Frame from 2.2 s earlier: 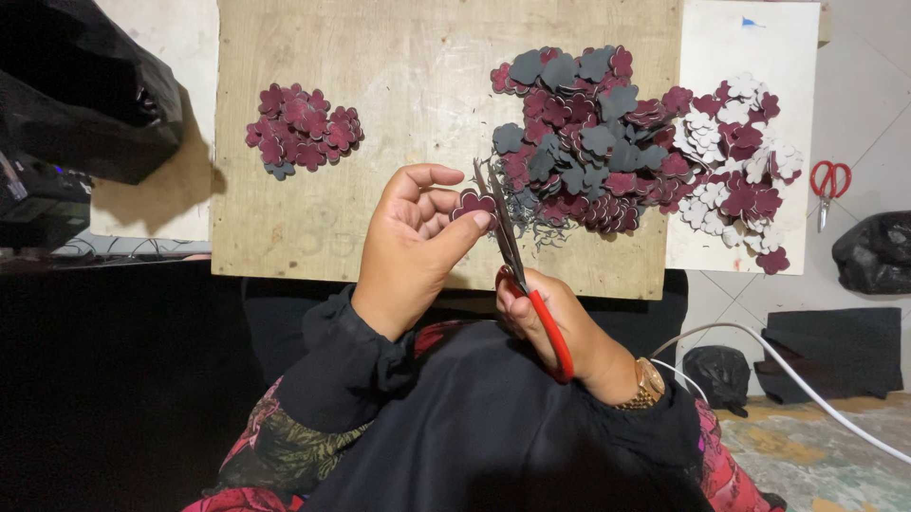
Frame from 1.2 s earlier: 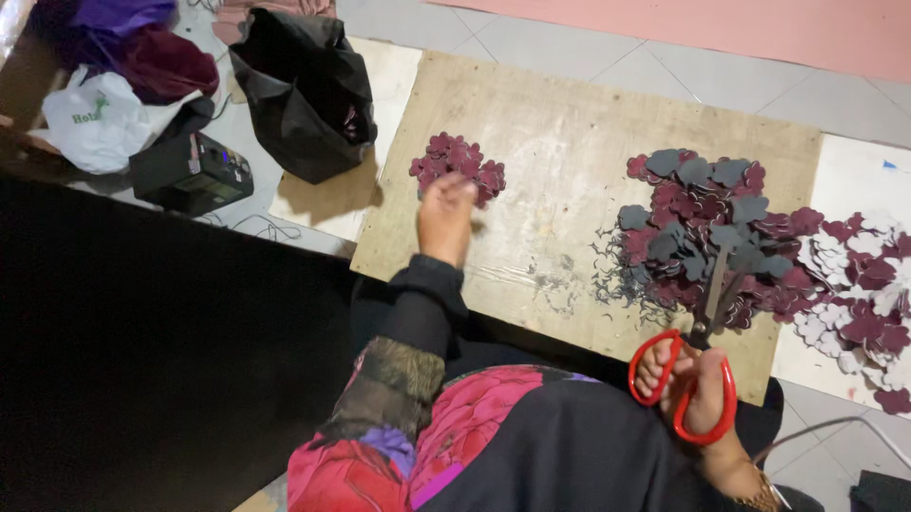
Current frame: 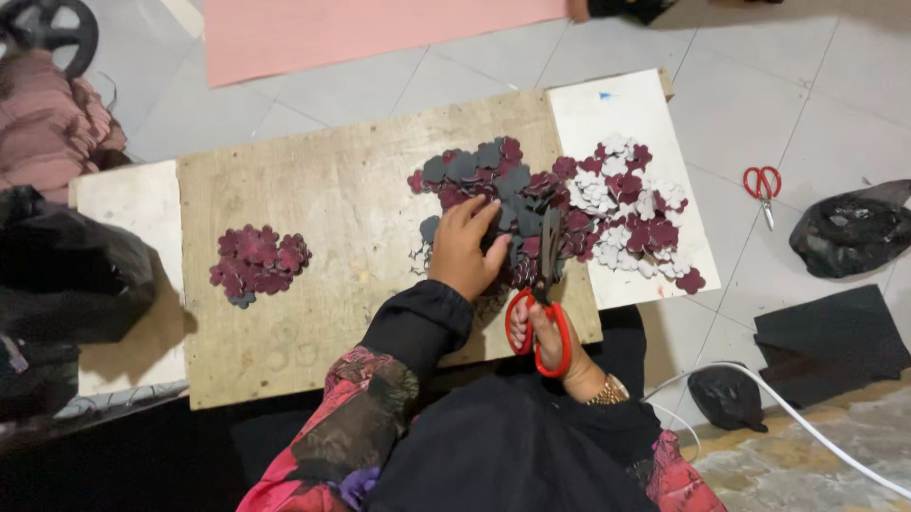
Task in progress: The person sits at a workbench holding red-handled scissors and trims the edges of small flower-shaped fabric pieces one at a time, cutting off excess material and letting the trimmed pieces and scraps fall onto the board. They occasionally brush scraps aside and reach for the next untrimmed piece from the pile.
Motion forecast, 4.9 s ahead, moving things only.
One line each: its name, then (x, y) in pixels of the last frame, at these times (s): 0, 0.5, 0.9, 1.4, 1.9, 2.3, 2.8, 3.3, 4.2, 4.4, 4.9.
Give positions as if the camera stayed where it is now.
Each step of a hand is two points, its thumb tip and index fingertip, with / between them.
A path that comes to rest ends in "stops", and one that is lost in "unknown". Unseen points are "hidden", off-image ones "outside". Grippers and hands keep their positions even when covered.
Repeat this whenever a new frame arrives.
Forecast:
large red-handled scissors: (542, 289) (544, 290) (543, 290) (505, 309) (459, 360) stops
maroon fabric flower: hidden (458, 230) (446, 244) (444, 277) (429, 309) (418, 318) (425, 315) (428, 313) (422, 311) (422, 312) (427, 320)
left hand: (512, 231)/(501, 192) (459, 206)/(462, 208) (446, 247)/(450, 240) (426, 290)/(432, 275) (424, 320)/(414, 315) (411, 325)/(404, 315) (417, 324)/(411, 303) (421, 323)/(409, 316) (419, 318)/(404, 311) (419, 319)/(404, 314) (423, 326)/(415, 315)
right hand: (526, 284)/(514, 307) (520, 287)/(510, 307) (505, 292)/(503, 313) (485, 362)/(473, 331) (458, 432)/(433, 363) (456, 428)/(427, 370) (456, 426)/(433, 368) (457, 420)/(437, 372) (462, 406)/(455, 392) (459, 406)/(455, 391) (459, 405)/(435, 372)

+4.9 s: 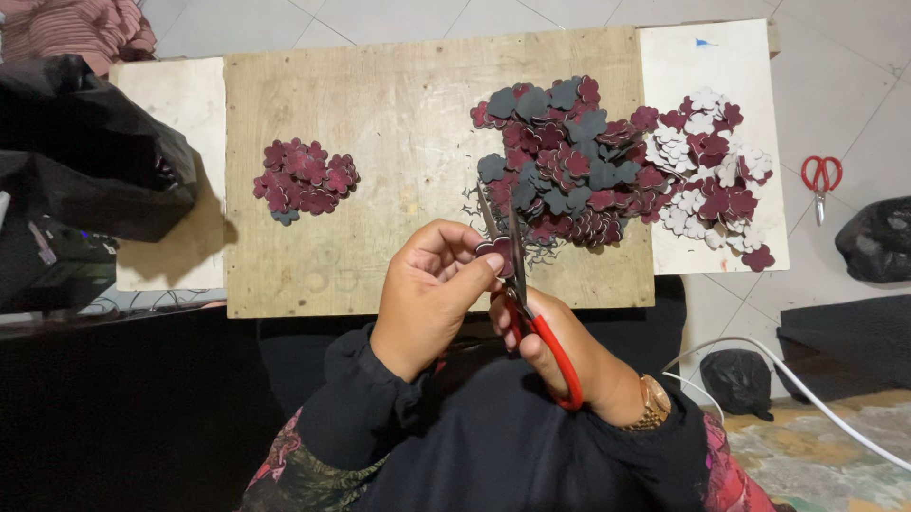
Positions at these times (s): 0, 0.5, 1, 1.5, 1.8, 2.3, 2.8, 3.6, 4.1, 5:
maroon fabric flower: (495, 256) (512, 261) (512, 270) (514, 270) (512, 267) (501, 266) (488, 263) (474, 247) (482, 252) (486, 250)
left hand: (489, 261)/(483, 249) (500, 268)/(499, 259) (505, 272)/(503, 268) (507, 269)/(500, 268) (505, 266)/(501, 263) (494, 261)/(491, 254) (483, 256)/(483, 249) (473, 252)/(485, 238) (481, 256)/(477, 236) (485, 254)/(474, 243)
right hand: (531, 343)/(490, 311) (546, 344)/(504, 321) (539, 343)/(500, 319) (541, 341)/(508, 324) (535, 338)/(510, 324) (531, 335)/(515, 329) (527, 338)/(519, 334) (525, 341)/(494, 319) (520, 346)/(488, 318) (525, 338)/(503, 327)

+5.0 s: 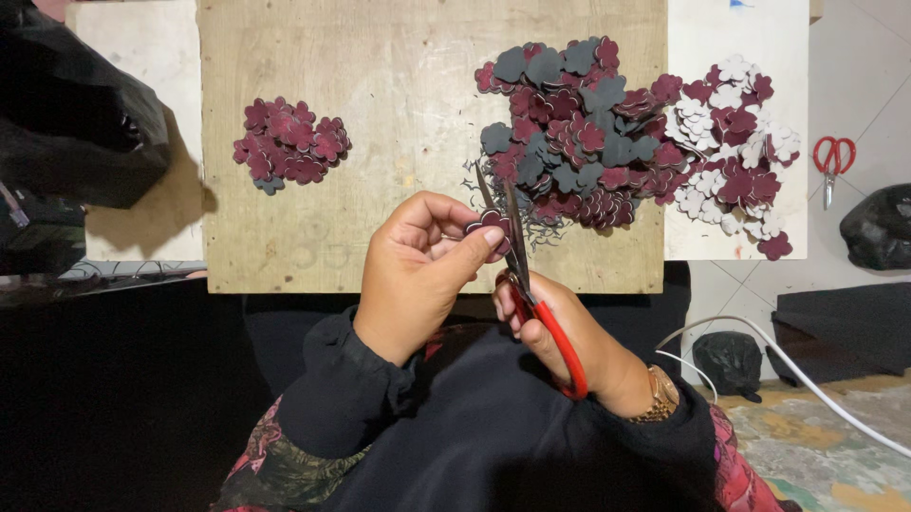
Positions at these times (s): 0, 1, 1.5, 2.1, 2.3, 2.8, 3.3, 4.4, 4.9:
maroon fabric flower: (490, 232) (498, 245) (507, 256) (515, 261) (514, 260) (499, 258) (487, 256) (459, 233) (479, 234)
left hand: (488, 236)/(476, 224) (492, 254)/(480, 222) (503, 260)/(498, 249) (506, 259)/(504, 259) (502, 262)/(498, 266) (493, 255)/(489, 249) (481, 249)/(482, 244) (468, 241)/(472, 227) (482, 242)/(473, 230)
right hand: (531, 332)/(503, 314) (527, 340)/(500, 316) (543, 344)/(493, 305) (538, 334)/(502, 309) (534, 331)/(502, 306) (529, 332)/(513, 320) (519, 326)/(515, 321) (501, 312)/(510, 317) (515, 338)/(493, 309)

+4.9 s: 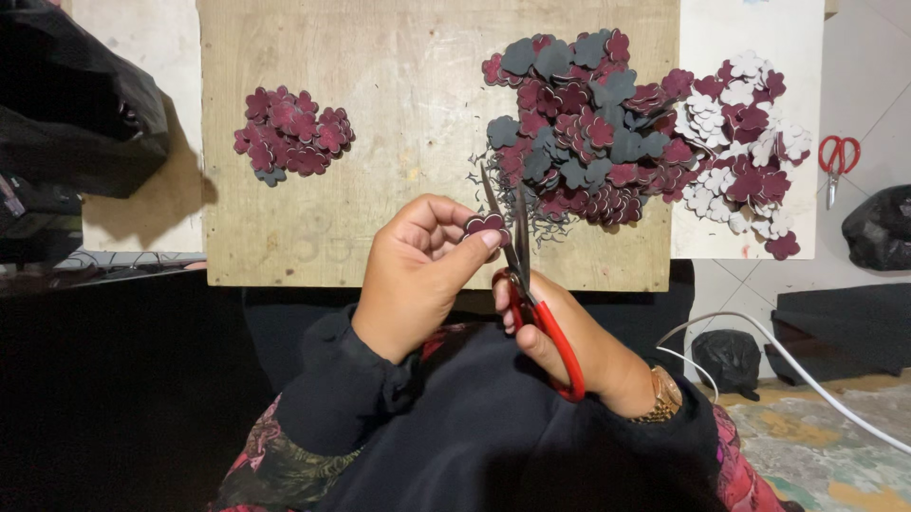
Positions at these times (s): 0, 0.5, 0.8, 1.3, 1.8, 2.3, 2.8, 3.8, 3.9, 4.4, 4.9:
maroon fabric flower: (487, 230) (494, 229) (495, 227) (483, 223) (487, 224) (482, 222) (472, 220) (486, 242) (485, 241) (499, 249) (513, 252)
left hand: (490, 238)/(480, 226) (495, 237)/(483, 226) (496, 235)/(483, 225) (482, 229)/(474, 211) (486, 230)/(476, 216) (476, 225)/(475, 193) (470, 231)/(455, 170) (485, 252)/(458, 181) (484, 249)/(456, 180) (494, 254)/(475, 207) (502, 253)/(496, 247)
right hand: (523, 337)/(499, 306) (525, 322)/(504, 307) (529, 319)/(506, 310) (525, 325)/(508, 314) (521, 321)/(509, 314) (518, 321)/(511, 319) (517, 331)/(506, 320) (524, 337)/(511, 323) (525, 335)/(511, 324) (531, 344)/(500, 316) (544, 341)/(498, 307)

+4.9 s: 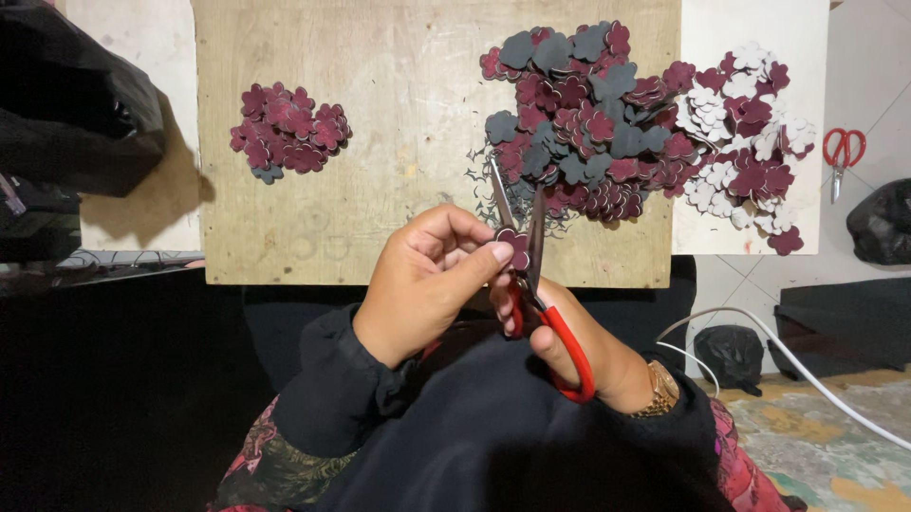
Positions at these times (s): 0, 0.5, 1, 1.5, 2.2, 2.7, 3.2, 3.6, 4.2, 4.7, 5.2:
maroon fabric flower: (511, 249) (509, 257) (517, 254) (513, 249) (488, 245) (474, 235) (480, 231) (487, 232) (480, 228) (479, 238) (479, 243)
left hand: (499, 251)/(493, 244) (506, 260)/(501, 259) (510, 254)/(506, 258) (503, 248)/(501, 245) (484, 239)/(484, 237) (473, 237)/(476, 226) (482, 240)/(480, 219) (490, 240)/(482, 224) (478, 234)/(485, 215) (477, 248)/(459, 203) (479, 252)/(461, 212)
right hand: (541, 340)/(496, 304) (538, 339)/(496, 304) (536, 324)/(506, 310) (538, 324)/(512, 314) (528, 318)/(516, 322) (520, 322)/(510, 314) (518, 334)/(492, 308) (522, 322)/(498, 307) (521, 312)/(502, 309) (518, 346)/(486, 309) (521, 342)/(494, 317)

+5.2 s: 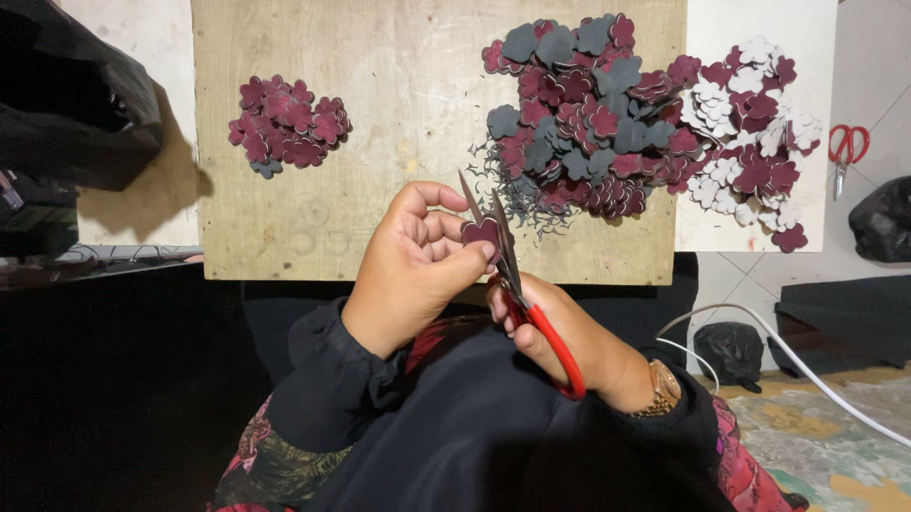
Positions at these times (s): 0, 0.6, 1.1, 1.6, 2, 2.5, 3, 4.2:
maroon fabric flower: (481, 239) (480, 239) (503, 252) (515, 258) (507, 254) (493, 251) (479, 243) (486, 226)
left hand: (481, 248)/(462, 207) (475, 240)/(464, 226) (497, 249)/(492, 247) (506, 256)/(498, 254) (498, 253)/(498, 243) (486, 244)/(487, 240) (479, 239)/(478, 234) (494, 239)/(480, 216)
right hand: (524, 339)/(496, 314) (521, 335)/(504, 319) (538, 337)/(498, 311) (537, 334)/(501, 305) (537, 328)/(509, 312) (531, 328)/(516, 316) (524, 327)/(517, 316) (519, 333)/(490, 295)

